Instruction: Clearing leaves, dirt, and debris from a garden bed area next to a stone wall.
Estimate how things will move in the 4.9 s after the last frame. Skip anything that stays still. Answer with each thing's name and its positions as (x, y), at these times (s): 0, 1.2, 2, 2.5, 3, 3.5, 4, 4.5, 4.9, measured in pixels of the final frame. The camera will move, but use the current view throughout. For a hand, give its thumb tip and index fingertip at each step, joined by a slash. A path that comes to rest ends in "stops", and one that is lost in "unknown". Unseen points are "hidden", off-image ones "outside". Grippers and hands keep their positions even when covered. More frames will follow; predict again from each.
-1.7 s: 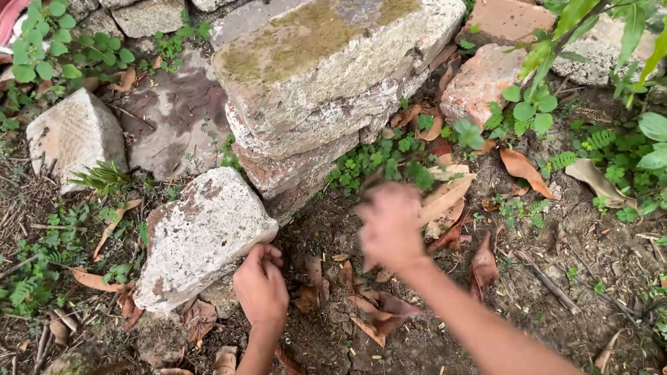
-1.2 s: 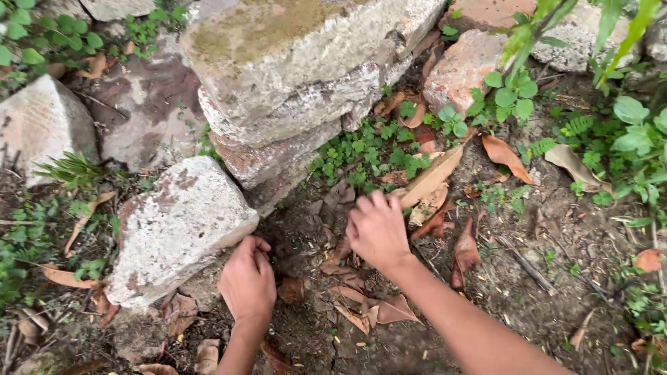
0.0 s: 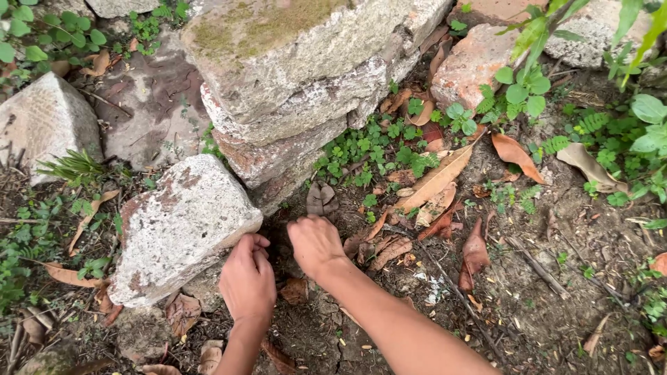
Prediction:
long tan dry leaf: (435, 179) (435, 179) (435, 179) (544, 189) (559, 187) stops
orange dry leaf: (516, 156) (516, 156) (516, 156) (546, 169) (556, 170) stops
curled reddish-brown leaf: (473, 254) (473, 254) (473, 254) (550, 273) (555, 276) stops
thin dark twig: (459, 295) (459, 295) (459, 295) (581, 286) (593, 283) stops
left hand: (254, 251)/(262, 245) (255, 250)/(262, 245) (249, 250)/(258, 247) (264, 243)/(275, 241) (273, 238)/(283, 236) (299, 240)/(312, 225) (302, 235)/(309, 221) (297, 234)/(300, 216) (302, 229)/(306, 216)
right hand: (312, 240)/(302, 235) (306, 247)/(299, 240) (314, 265)/(304, 237) (420, 236)/(416, 216) (379, 270)/(368, 257) (378, 210)/(374, 192) (529, 185)/(522, 173) (335, 219)/(310, 206) (362, 181)/(349, 176)

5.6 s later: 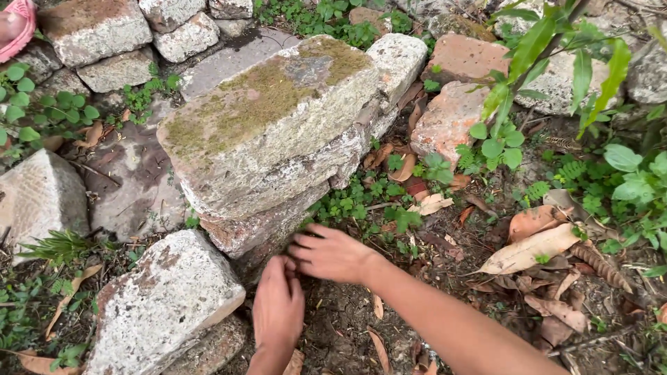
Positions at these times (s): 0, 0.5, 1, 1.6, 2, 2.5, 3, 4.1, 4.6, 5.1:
left hand: (289, 276)/(286, 270) (288, 285)/(289, 277) (306, 286)/(307, 276) (284, 287)/(284, 274) (290, 286)/(292, 275) (300, 275)/(301, 264) (312, 273)/(313, 262) (332, 261)/(323, 244) (338, 261)/(329, 242) (359, 245)/(351, 232)
right hand: (316, 266)/(303, 260) (341, 221)/(332, 211) (508, 195)/(516, 169) (336, 227)/(319, 214) (398, 187)/(411, 173) (330, 240)/(318, 231) (419, 207)/(407, 194) (378, 251)/(382, 226) (424, 248)/(403, 235) (418, 240)/(436, 235)

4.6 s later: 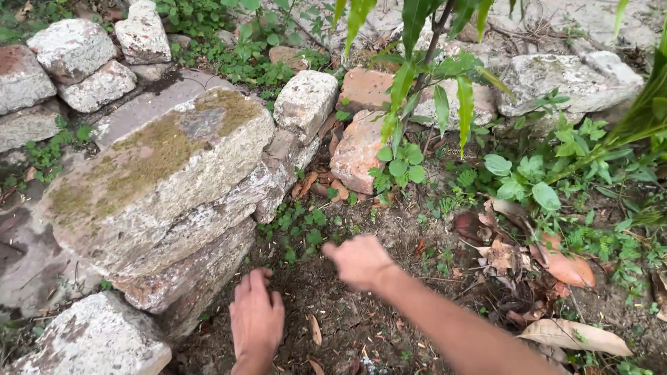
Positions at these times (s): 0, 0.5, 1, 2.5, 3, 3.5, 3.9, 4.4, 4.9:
clump of small green weeds: (295, 227) (295, 227) (292, 213) (298, 224) (306, 212) (306, 212) (299, 212) (285, 215) (285, 215)
left hand: (274, 293)/(264, 275) (294, 273)/(286, 262) (252, 288)/(247, 272) (256, 287)/(254, 272) (306, 267)/(304, 237) (300, 253)/(308, 242) (284, 249)/(284, 247) (356, 235)/(358, 208) (238, 303)/(245, 276)
right hand: (357, 267)/(339, 256) (347, 261)/(366, 253) (295, 227)/(300, 237) (306, 249)/(308, 216) (344, 232)/(330, 230) (407, 236)/(407, 217) (402, 235)/(405, 214) (401, 238)/(406, 214) (336, 239)/(325, 239)

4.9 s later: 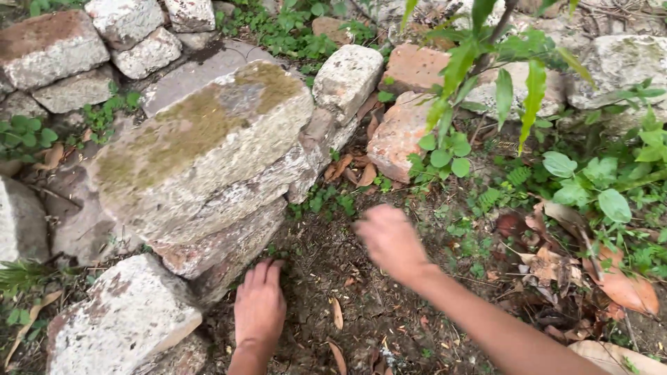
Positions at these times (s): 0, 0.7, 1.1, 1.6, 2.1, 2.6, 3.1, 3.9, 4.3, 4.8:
clump of small green weeds: (323, 201) (323, 201) (323, 201) (323, 201) (323, 201) (302, 205) hidden hidden hidden hidden
left hand: (269, 284)/(277, 258) (258, 286)/(257, 261) (274, 279)/(271, 246) (296, 273)/(298, 244) (340, 295)/(303, 234) (345, 303)/(308, 241) (342, 299)/(306, 238) stops
right hand: (370, 230)/(358, 229) (295, 261)/(283, 255) (366, 224)/(348, 212) (375, 219)/(354, 206) (316, 208)/(339, 182) (321, 215)/(316, 213) (343, 169)/(356, 163) (315, 217)/(305, 214) (366, 194)/(365, 170) (307, 215)/(304, 215)

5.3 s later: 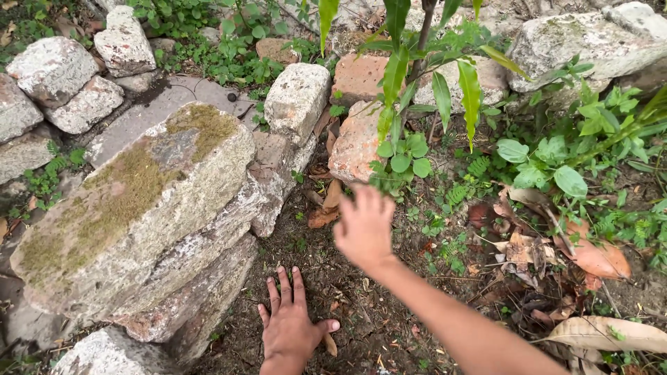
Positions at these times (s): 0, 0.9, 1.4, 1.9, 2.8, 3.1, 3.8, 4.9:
left hand: (335, 328)/(289, 269) (315, 332)/(259, 296) (314, 331)/(257, 296) (313, 331)/(258, 296) (311, 336)/(256, 301) (275, 338)/(257, 311) (251, 353)/(240, 342) (259, 362)/(248, 342)
right hand: (342, 222)/(345, 198) (295, 244)/(285, 237) (311, 236)/(317, 224) (359, 217)/(335, 196) (335, 237)/(317, 233) (275, 301)/(260, 290) (271, 295)/(284, 282) (296, 260)/(301, 269)

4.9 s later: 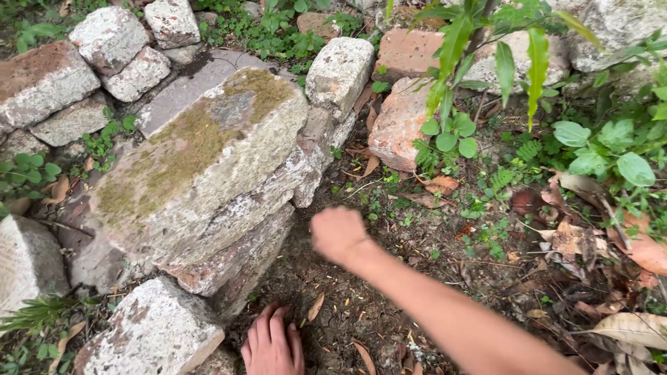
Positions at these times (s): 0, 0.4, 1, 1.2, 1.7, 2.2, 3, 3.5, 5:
left hand: (290, 327)/(280, 307) (320, 337)/(312, 316) (351, 354)/(327, 310) (352, 354)/(327, 310) (355, 356)/(330, 308) (354, 354)/(333, 304) (366, 326)/(371, 318) (367, 318)/(359, 291) (419, 314)/(429, 299)
right hand: (330, 233)/(334, 243) (376, 224)/(368, 223) (334, 244)/(314, 236) (287, 274)/(284, 265) (330, 245)/(311, 228) (464, 236)/(445, 218) (558, 285)/(534, 262) (530, 281)/(524, 272) (474, 324)/(489, 307)

